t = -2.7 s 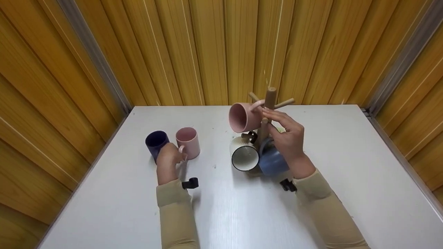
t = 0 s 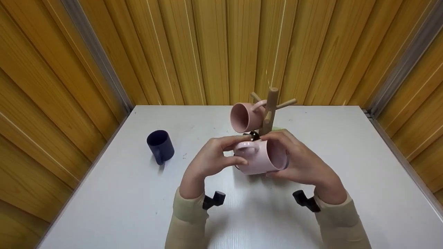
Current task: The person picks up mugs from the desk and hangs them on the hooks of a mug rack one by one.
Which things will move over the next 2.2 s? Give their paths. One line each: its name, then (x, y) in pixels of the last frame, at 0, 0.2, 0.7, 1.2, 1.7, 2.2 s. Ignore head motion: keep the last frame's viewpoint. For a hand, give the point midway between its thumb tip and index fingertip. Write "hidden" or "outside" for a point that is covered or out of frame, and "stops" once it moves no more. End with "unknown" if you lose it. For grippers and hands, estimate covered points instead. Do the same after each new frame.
light pink mug: hidden (264, 153) (269, 138) stops

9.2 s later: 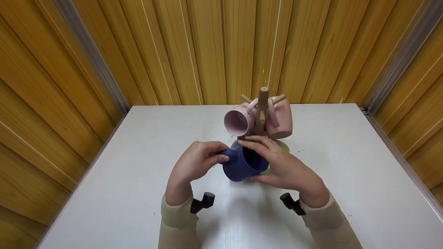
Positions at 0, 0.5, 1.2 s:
navy blue mug: (244, 163) (258, 152) (268, 137)
left hand: (234, 159) (246, 157) (257, 144)
right hand: (250, 163) (273, 154) (283, 130)

